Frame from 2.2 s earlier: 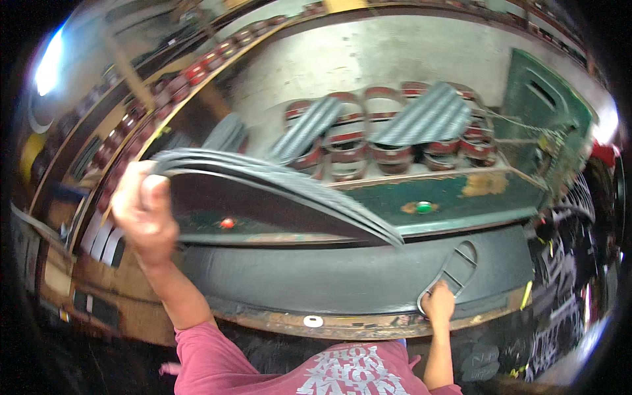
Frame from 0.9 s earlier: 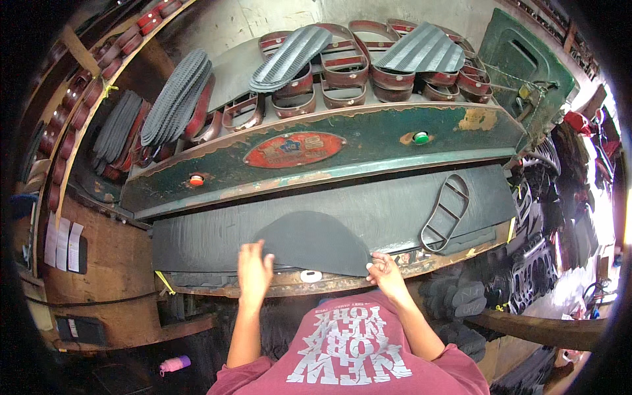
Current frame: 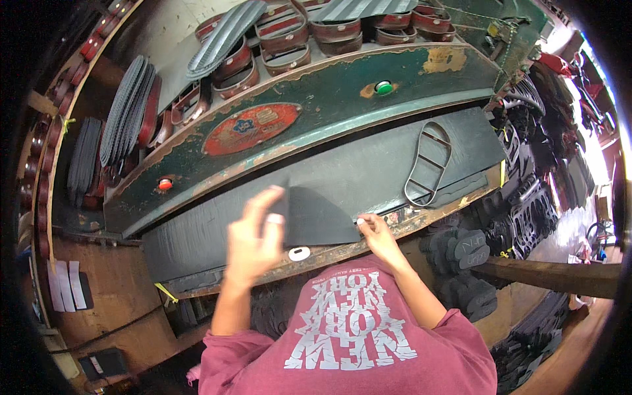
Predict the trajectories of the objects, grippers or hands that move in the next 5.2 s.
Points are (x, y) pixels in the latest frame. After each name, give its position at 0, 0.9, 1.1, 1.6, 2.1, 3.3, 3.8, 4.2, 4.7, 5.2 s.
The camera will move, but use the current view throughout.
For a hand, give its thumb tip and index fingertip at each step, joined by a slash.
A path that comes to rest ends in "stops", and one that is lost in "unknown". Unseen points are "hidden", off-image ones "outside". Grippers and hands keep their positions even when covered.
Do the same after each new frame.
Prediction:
metal sole-shaped cutting die: (429, 165) (429, 165) (429, 165) (429, 165) (429, 165) (421, 165) (316, 198) (316, 202) (321, 209) (316, 200)
stack of grey textured rubber sheets: (314, 215) (288, 212) (308, 202) (310, 200) (317, 209) (309, 204) (311, 198) (311, 198) (319, 204) (314, 205)
left hand: (272, 222)/(271, 195) (249, 233)/(239, 220) (264, 230)/(257, 226) (262, 227)/(252, 218) (277, 253)/(262, 233) (253, 247)/(247, 236) (272, 225)/(269, 216) (281, 234)/(270, 221) (287, 245)/(272, 220) (243, 217)/(237, 202)
right hand: (358, 222)/(357, 220) (338, 209)/(335, 194) (366, 197)/(363, 185) (364, 194)/(366, 174) (381, 218)/(375, 196) (427, 193)/(427, 183) (350, 211)/(342, 210) (360, 213)/(354, 183) (372, 214)/(368, 184) (392, 157)/(388, 135)

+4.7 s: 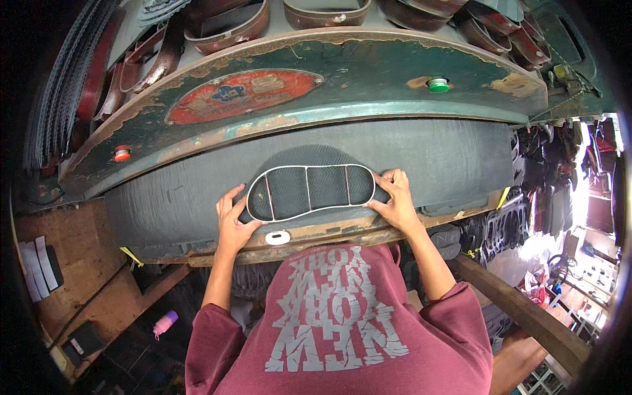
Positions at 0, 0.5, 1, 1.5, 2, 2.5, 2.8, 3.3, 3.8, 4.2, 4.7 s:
sliding press bed with grey mat: (308, 186) (308, 186) (308, 186) (308, 186) (308, 186) (308, 186) (308, 186) (299, 195) (297, 171) (294, 154) (300, 174)
left hand: (264, 223)/(250, 193) (217, 199)/(211, 175) (104, 217)/(97, 212) (117, 260)/(98, 257) (119, 258)/(101, 248) (121, 254)/(103, 243) (118, 246)/(102, 239) (244, 252)/(240, 244) (249, 230)/(243, 222) (247, 222)/(242, 212) (251, 256)/(250, 250)
right hand: (367, 208)/(371, 174) (412, 161)/(416, 136) (457, 127)/(516, 113) (450, 183)/(506, 177) unknown

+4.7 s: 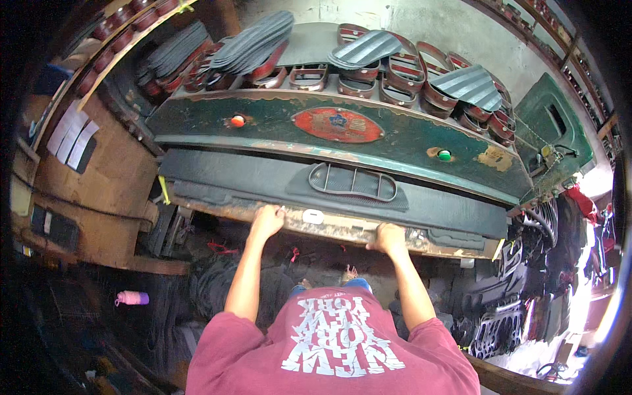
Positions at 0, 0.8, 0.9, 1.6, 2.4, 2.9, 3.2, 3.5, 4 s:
metal sole-shaped cutting die: (353, 183) (403, 213) (419, 212) (400, 209) (422, 215) (406, 232) (426, 241) (462, 251) (445, 236)
stack of grey textured rubber sheets: (346, 188) (330, 221) (315, 233) (199, 285) hidden hidden hidden hidden hidden
cut grey rubber soles: hidden (385, 213) (401, 208) (389, 206) (409, 218) (399, 214) (402, 194) (309, 6) outside
sliding press bed with grey mat: (336, 197) (329, 221) stops
left hand: (282, 210)/(282, 209) (290, 209)/(284, 214) (272, 225)/(272, 228) (179, 306)/(177, 307) (199, 268)/(196, 263) (379, 240)/(376, 221) (380, 206)/(371, 194) (242, 11)/(250, 9) outside
right hand: (368, 249)/(383, 235) (405, 211)/(403, 217) (418, 203)/(415, 209) (404, 227)/(398, 216) (431, 221)/(423, 218) (409, 234)/(410, 240) (431, 256)/(435, 262) (448, 258)/(460, 266) (438, 245)/(437, 245)

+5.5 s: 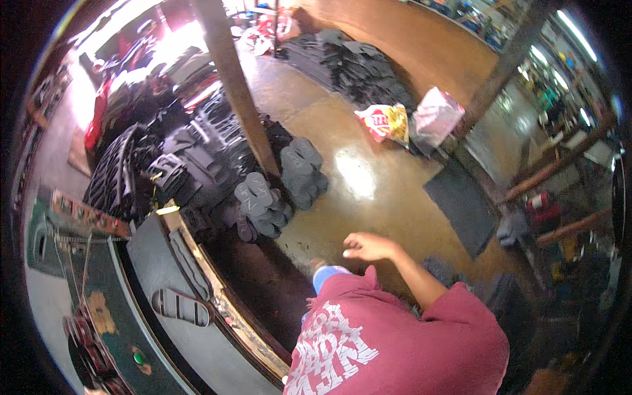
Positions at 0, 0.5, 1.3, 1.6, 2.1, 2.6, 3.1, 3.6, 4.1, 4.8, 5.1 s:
stack of grey textured rubber sheets: hidden (218, 196) (362, 126) (384, 118) (387, 152) (399, 166) (410, 180) (418, 168) (403, 165) (372, 318) (389, 378)
red and white plastic sack: (436, 118) (436, 118) (436, 118) (436, 118) (439, 139) (445, 163) (443, 157) (438, 128) hidden hidden hidden
single grey rubber sheet: hidden hidden hidden hidden (431, 125) hidden hidden hidden hidden (248, 242) outside
right hand: (344, 255)/(347, 245) (398, 220)/(399, 214) (442, 212)/(443, 218) (468, 150)/(467, 152) (435, 129)/(435, 131) (424, 157)/(425, 159) (445, 161)/(446, 163) (439, 130)/(439, 131) (426, 120)/(419, 117) (261, 202)/(245, 211) (189, 373)/outside

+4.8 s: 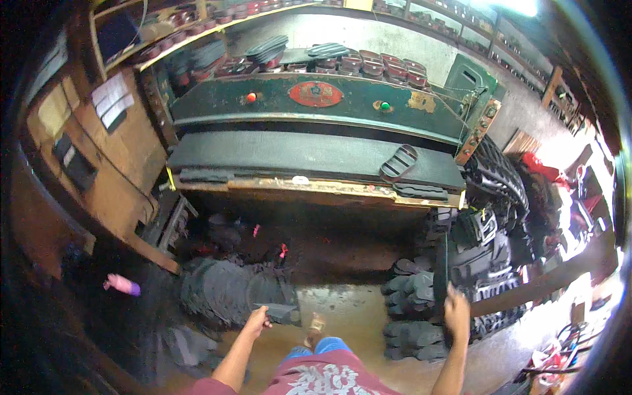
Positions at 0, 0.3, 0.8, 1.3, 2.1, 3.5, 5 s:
metal sole-shaped cutting die: (399, 163) (399, 163) (399, 163) (399, 163) (399, 163) (399, 163) (331, 155)
stack of grey textured rubber sheets: (276, 313) (223, 272) (194, 179) (312, 148) (317, 156) (326, 152) (325, 144)
single grey rubber sheet: (441, 272) (351, 121) (309, 152) (316, 146) (318, 153) (326, 146) hidden
left hand: (266, 307)/(269, 314) (217, 262)/(225, 273) (200, 154)/(193, 165) (342, 168)/(342, 170) (272, 175)/(270, 173) (282, 175)/(282, 162) (293, 151)/(294, 152)
right hand: (448, 299)/(450, 283) (377, 156)/(364, 138) (337, 181)/(339, 171) (366, 169)/(370, 165) (348, 171)/(353, 168) (362, 181)/(365, 168) (351, 166)/(350, 164)

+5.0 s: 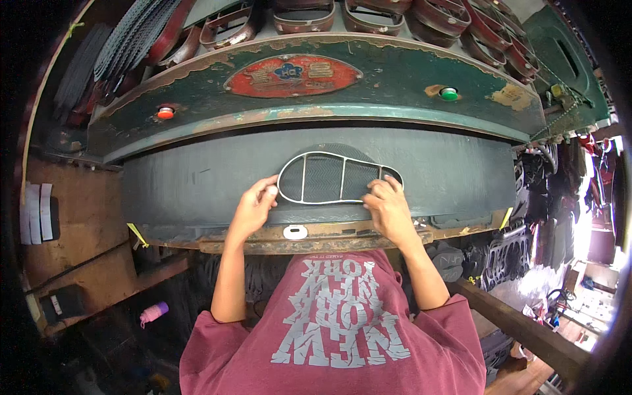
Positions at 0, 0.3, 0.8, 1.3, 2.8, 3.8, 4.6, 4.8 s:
metal sole-shaped cutting die: (340, 179) (327, 182) (326, 189) (328, 183) hidden hidden hidden hidden
sliding press bed with grey mat: (318, 183) (318, 183) (318, 183) (318, 183) (318, 183) (300, 189) (311, 182) (308, 176)
left hand: (274, 189)/(275, 178) (275, 196)/(270, 186) (279, 213)/(273, 181) (277, 206)/(274, 175) (192, 199)/(196, 199) (255, 206)/(252, 207) (258, 201)/(254, 198) (258, 195)/(253, 192)
right hand: (375, 209)/(373, 204) (356, 200)/(351, 195) (374, 208)/(381, 173) (379, 198)/(383, 169) (454, 97)/(475, 80) (358, 227)/(365, 196) (354, 210)/(364, 187) (355, 206)/(366, 184)

